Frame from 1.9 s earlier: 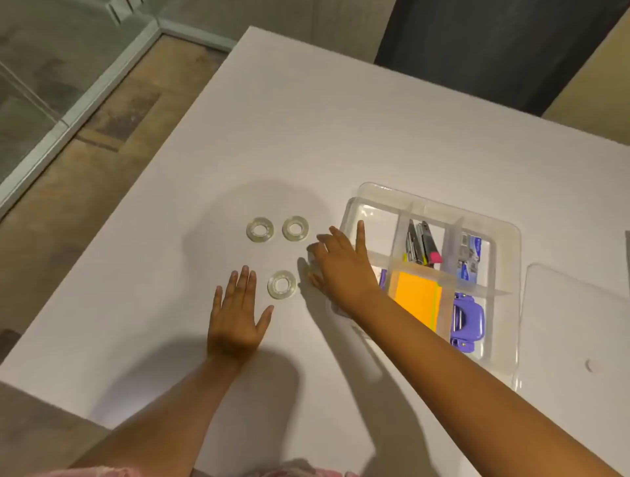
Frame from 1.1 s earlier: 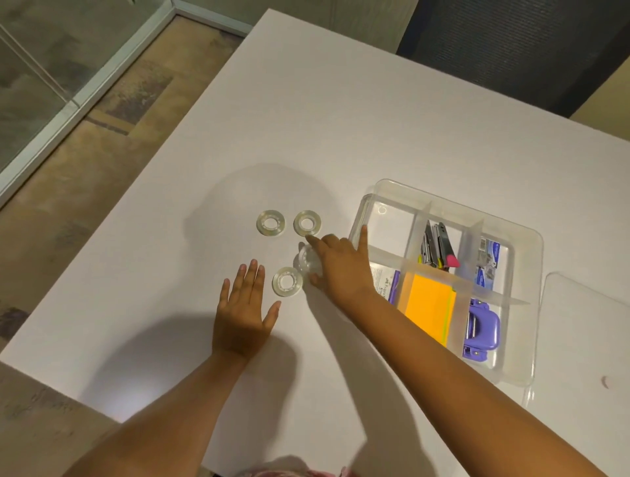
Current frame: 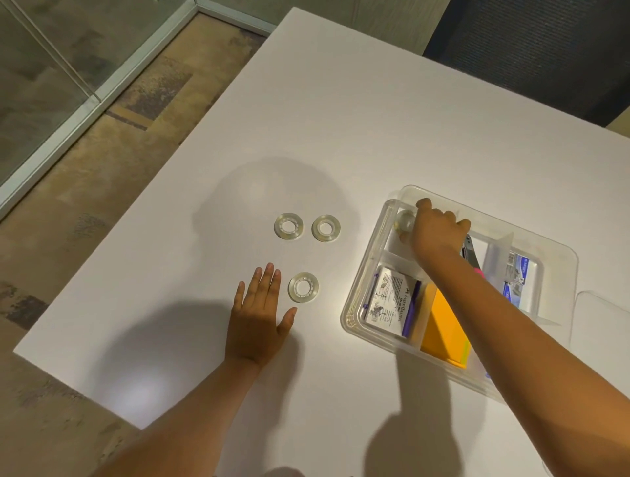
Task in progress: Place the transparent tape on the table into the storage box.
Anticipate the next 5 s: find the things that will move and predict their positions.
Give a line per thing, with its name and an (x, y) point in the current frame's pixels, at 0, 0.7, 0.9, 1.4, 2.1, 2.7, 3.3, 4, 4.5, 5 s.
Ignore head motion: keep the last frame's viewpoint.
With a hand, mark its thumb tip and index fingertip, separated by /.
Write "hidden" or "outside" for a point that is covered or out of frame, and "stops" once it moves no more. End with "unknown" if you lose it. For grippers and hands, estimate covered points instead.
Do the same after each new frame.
transparent tape roll: (303, 287) (298, 287) (319, 250) (415, 218) (406, 220) stops
transparent tape roll: (326, 228) (326, 228) (326, 228) (326, 228) (326, 228) (324, 227) (331, 225) (414, 242) (403, 245) (402, 248)
right hand: (409, 230)/(426, 208) (308, 292)/(290, 269) (315, 262)/(314, 224) (403, 225)/(422, 203) (400, 226)/(415, 207) (327, 227)/(327, 193) (321, 236)/(333, 198) (397, 243)/(422, 233) (396, 243)/(421, 243) (436, 231)/(437, 218)

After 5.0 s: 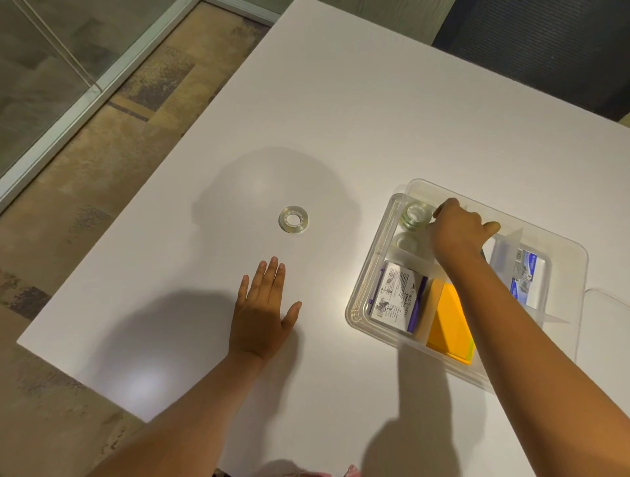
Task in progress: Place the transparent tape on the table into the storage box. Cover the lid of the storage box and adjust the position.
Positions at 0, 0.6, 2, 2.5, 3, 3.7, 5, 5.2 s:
transparent tape roll: (293, 219) (293, 219) hidden (416, 223) (408, 239) (406, 238) (412, 243) (412, 243)
left hand: (294, 300)/(279, 268) (293, 300)/(279, 268) (295, 300)/(278, 268) (291, 299)/(276, 266) (293, 300)/(278, 267) (293, 300)/(279, 268) (391, 291)/(377, 251) (421, 320)/(414, 274)
right hand: (444, 226)/(444, 213) (407, 218)/(433, 216) (291, 243)/(282, 217) (397, 230)/(423, 209) (396, 239)/(420, 246) (391, 236)/(422, 237) (545, 327)/(559, 310) (591, 389)/(601, 370)

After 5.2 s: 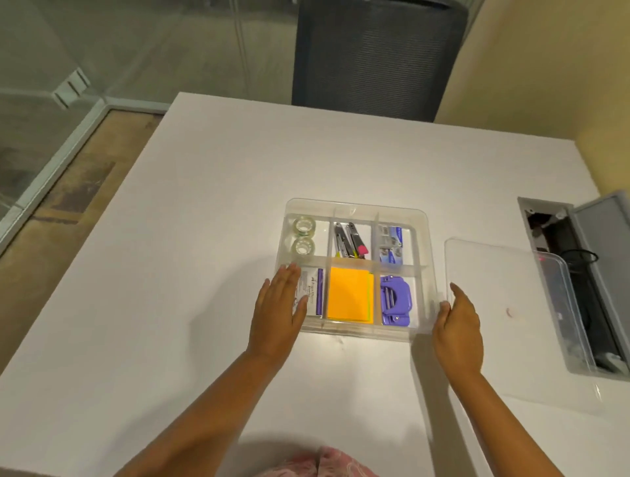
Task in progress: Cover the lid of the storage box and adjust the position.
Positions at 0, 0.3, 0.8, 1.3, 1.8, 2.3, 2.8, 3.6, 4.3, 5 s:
clear plastic box lid: (517, 317) (508, 316) (510, 316) (512, 313) (478, 164) (362, 218) (358, 243) (354, 256) (354, 271) (354, 274)
left hand: (305, 296)/(296, 265) (311, 307)/(304, 276) (307, 307)/(295, 276) (306, 307)/(296, 278) (325, 258)/(306, 211) (251, 184)/(259, 178) (261, 236)/(274, 246) (277, 241)/(274, 226) (283, 256)/(297, 239) (292, 266)/(284, 236)
right hand: (448, 306)/(454, 291) (447, 354)/(461, 352) (457, 339)/(466, 334) (479, 342)/(493, 339) (558, 263)/(561, 263) (519, 166)/(527, 164) (473, 235)/(499, 202) (431, 241)/(436, 228) (428, 260)/(435, 244) (412, 268)/(419, 245)

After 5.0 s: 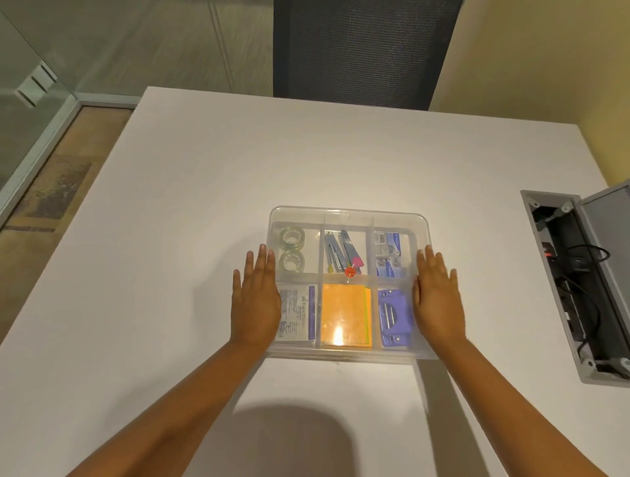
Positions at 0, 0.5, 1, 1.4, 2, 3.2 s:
left hand: (280, 284)/(270, 250) (304, 296)/(294, 261) (312, 285)/(298, 246) (302, 234)/(284, 202) (302, 233)/(286, 200) (302, 305)/(288, 268)
right hand: (413, 279)/(419, 253) (375, 312)/(386, 270) (381, 289)/(402, 250) (390, 236)/(413, 210) (392, 237)/(415, 213) (387, 314)/(399, 278)

